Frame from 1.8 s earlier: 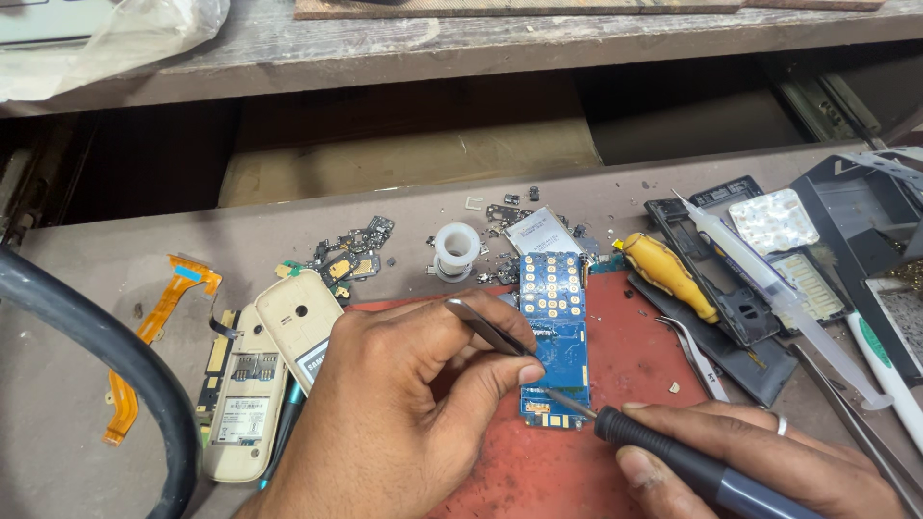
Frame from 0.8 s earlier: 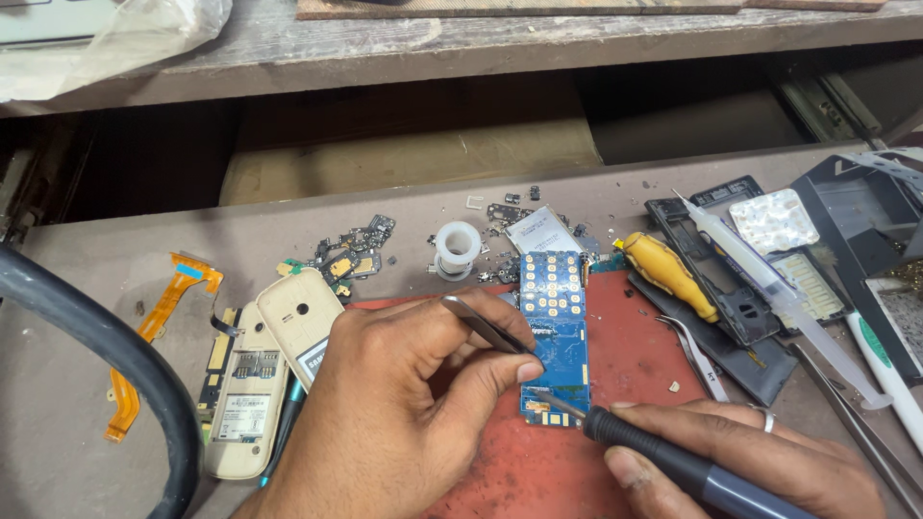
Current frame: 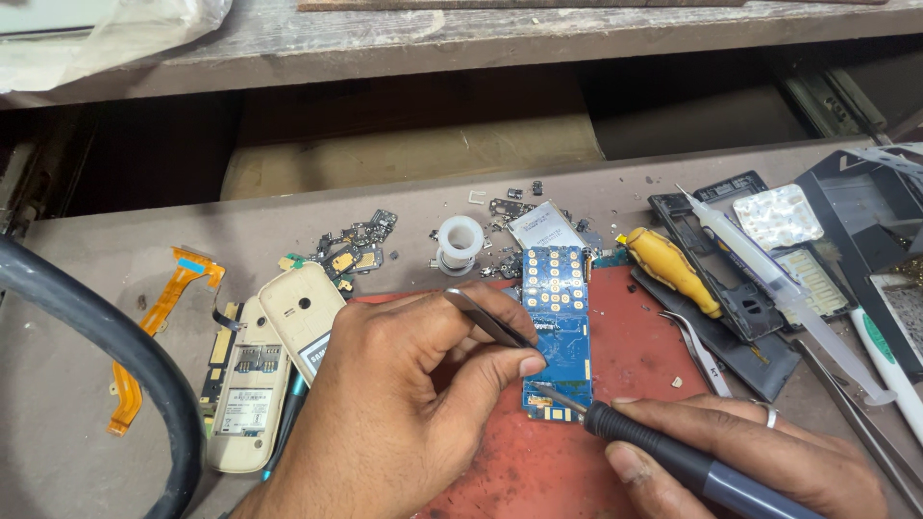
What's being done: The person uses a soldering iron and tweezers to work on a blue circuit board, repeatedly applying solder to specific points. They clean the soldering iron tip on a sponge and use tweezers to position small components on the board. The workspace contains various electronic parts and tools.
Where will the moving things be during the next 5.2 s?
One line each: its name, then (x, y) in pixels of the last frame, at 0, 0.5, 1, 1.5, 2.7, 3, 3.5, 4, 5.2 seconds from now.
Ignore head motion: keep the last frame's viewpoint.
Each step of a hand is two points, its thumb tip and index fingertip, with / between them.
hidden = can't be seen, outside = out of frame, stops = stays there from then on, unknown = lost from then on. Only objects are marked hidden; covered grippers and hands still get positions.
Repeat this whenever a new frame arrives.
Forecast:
blue-handled soldering iron: (715, 482) (715, 481) (718, 483) (718, 483) (727, 483) (733, 482) (736, 481) (740, 480) outside
straight black tweezers: (493, 323) (489, 320) (485, 313) (484, 314) (486, 315) (484, 315) (484, 314) (484, 313) (755, 263)
left hand: (526, 357)/(521, 350) (523, 357)/(515, 362) (515, 349)/(513, 344) (517, 346)/(509, 349) (511, 348)/(514, 345) (510, 347)/(513, 344) (512, 347)/(511, 344) (510, 345)/(512, 343) (812, 323)/(804, 279)
right hand: (628, 456)/(639, 410) (627, 459)/(638, 414) (628, 458)/(639, 413) (627, 458)/(638, 413) (638, 454)/(649, 417) (641, 454)/(653, 414) (647, 451)/(659, 414) (652, 450)/(662, 414) outside

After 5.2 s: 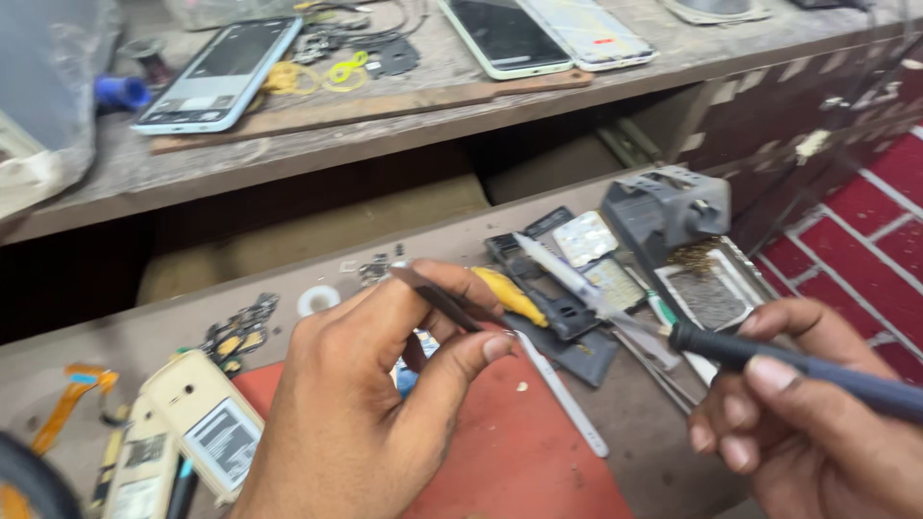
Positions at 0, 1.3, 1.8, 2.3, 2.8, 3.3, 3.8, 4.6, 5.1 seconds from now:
blue-handled soldering iron: (815, 372) (814, 210) (794, 234) (768, 255) (759, 226) stops
straight black tweezers: (450, 306) (705, 161) (695, 163) (698, 170) (695, 205) (563, 286) (539, 372) (530, 400) (527, 412)
left hand: (492, 338)/(484, 309) (691, 193)/(680, 188) (682, 195)/(673, 189) (687, 205)/(676, 196) (685, 250)/(682, 227) (512, 332)/(514, 284) (379, 408)/(418, 366) (395, 461)/(402, 442) (395, 452)/(398, 440)
right hand: (771, 365)/(757, 338) (772, 191)/(773, 204) (754, 210)/(765, 204) (726, 242)/(765, 208) (659, 310)/(675, 250) (517, 346)/(514, 283) (505, 415)/(502, 367) (487, 437)/(482, 403) (478, 435)/(483, 406)

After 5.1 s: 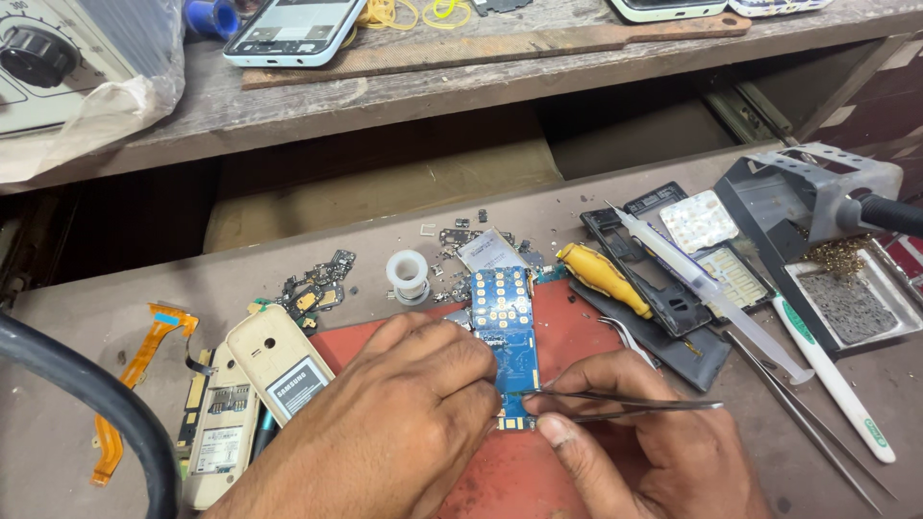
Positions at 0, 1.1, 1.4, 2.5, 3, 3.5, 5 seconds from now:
straight black tweezers: (617, 405) (625, 411) (627, 429) (684, 413) (634, 421) (626, 424) (624, 426)
left hand: (474, 429)/(475, 416) (473, 341)/(471, 326) (538, 295)/(552, 287) (472, 426)/(519, 377) (476, 451)/(490, 353) (476, 453)/(475, 370) (478, 448)/(489, 380)
right hand: (558, 421)/(564, 391) (556, 422)/(564, 398) (553, 433)/(565, 407) (634, 431)/(630, 388) (599, 447)/(597, 410) (603, 449)/(612, 422) (604, 449)/(609, 426)

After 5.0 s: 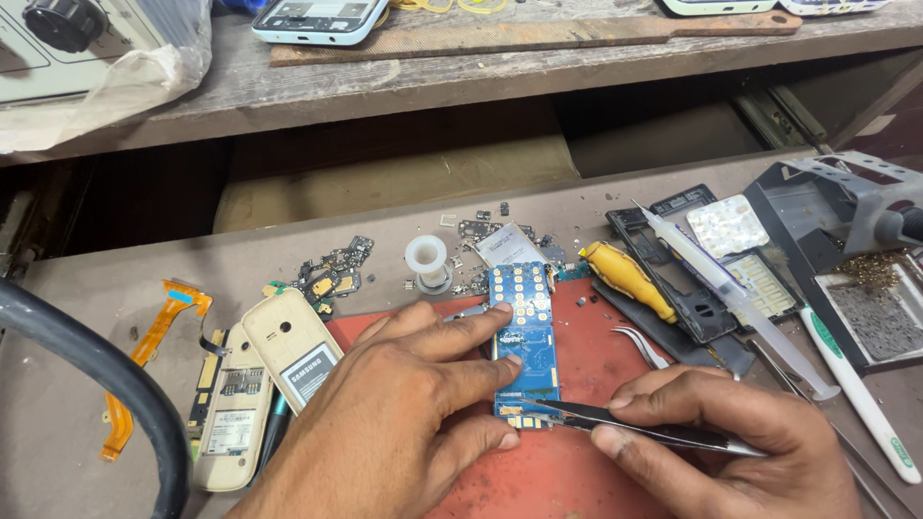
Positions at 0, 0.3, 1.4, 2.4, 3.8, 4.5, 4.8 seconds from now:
straight black tweezers: (646, 428) (648, 428) (624, 431) (624, 438) (628, 434) (611, 437) (674, 418)
right hand: (624, 450)/(631, 427) (629, 452)/(634, 428) (606, 446)/(617, 428) (591, 445)/(605, 433) (602, 445)/(618, 433) (582, 443)/(596, 431) (649, 422)/(668, 394)

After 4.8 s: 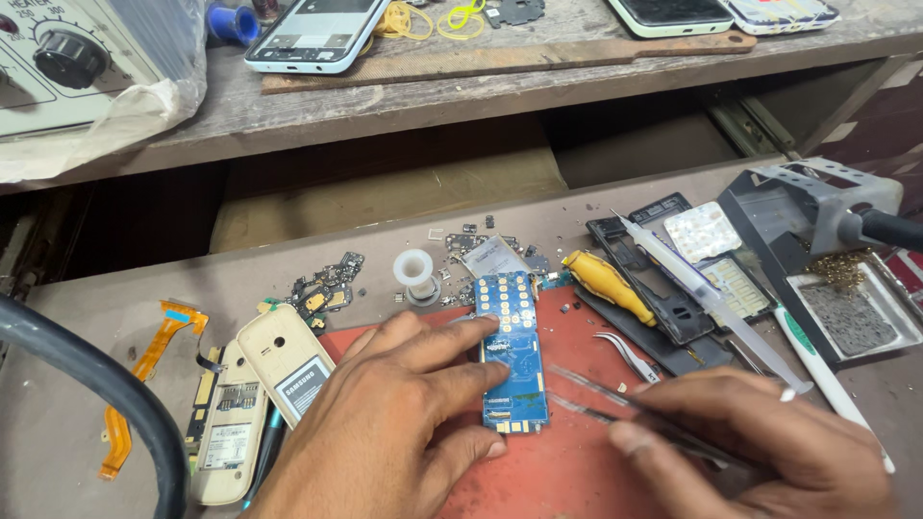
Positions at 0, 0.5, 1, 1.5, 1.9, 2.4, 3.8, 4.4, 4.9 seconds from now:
blue-handled soldering iron: (901, 232) (901, 232) (901, 232) (901, 232) (901, 232) (901, 232) outside outside outside
straight black tweezers: (656, 421) (740, 415) (754, 417) (743, 415) (720, 373) (730, 402) (919, 119) (899, 135) (880, 153)
blue phone circuit board: (512, 352) (523, 345) (504, 338) (504, 253) (526, 388) (544, 386) stops
left hand: (489, 456)/(495, 373) (554, 382)/(485, 320) (508, 389)/(465, 296) (471, 331)/(476, 272) (522, 429)/(505, 344) (482, 400)/(474, 301) (914, 159)/(922, 126) (872, 178)/(868, 157) (846, 190)/(840, 161)
right hand: (633, 426)/(650, 398) (712, 420)/(736, 375) (725, 420)/(751, 383) (704, 419)/(723, 371) (732, 395)/(747, 358) (700, 409)/(722, 364) outside outside outside

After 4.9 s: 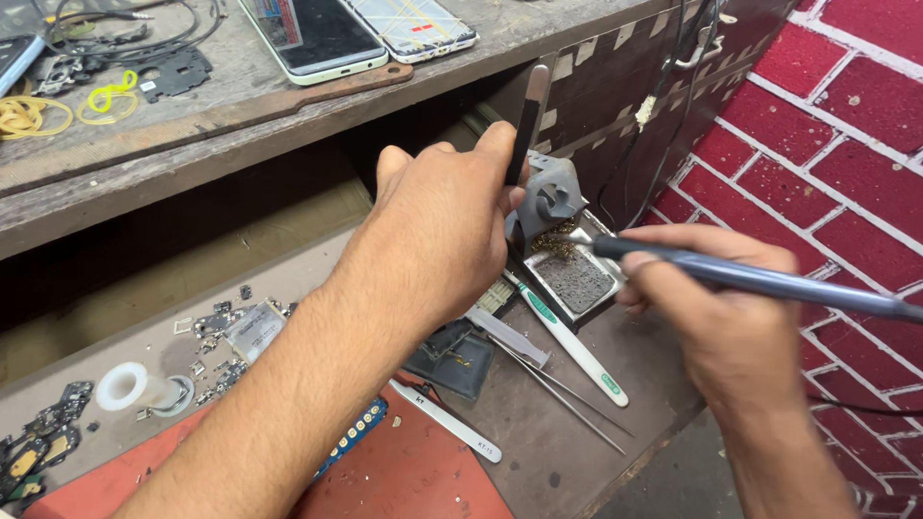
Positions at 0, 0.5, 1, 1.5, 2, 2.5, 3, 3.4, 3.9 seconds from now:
blue-handled soldering iron: (736, 274) (675, 266) (674, 270) (685, 265) (672, 284) (749, 290) (776, 311) (770, 299) (769, 290)
straight black tweezers: (518, 161) (519, 170) (517, 172) (518, 171) (518, 172) (519, 174) (482, 153) (472, 167) (489, 175)
left hand: (506, 197)/(496, 173) (495, 211)/(494, 179) (495, 209)/(496, 181) (495, 218)/(496, 185) (496, 215)/(497, 183) (490, 220)/(499, 187) (490, 191)/(463, 181) (482, 204)/(452, 199) (494, 213)/(475, 207)
right hand: (638, 262)/(629, 238) (590, 246)/(590, 220) (590, 253)/(584, 225) (602, 252)/(592, 233) (593, 268)/(592, 244) (682, 270)/(661, 259) (739, 283)/(674, 272) (716, 282)/(667, 264) (719, 269)/(672, 261)

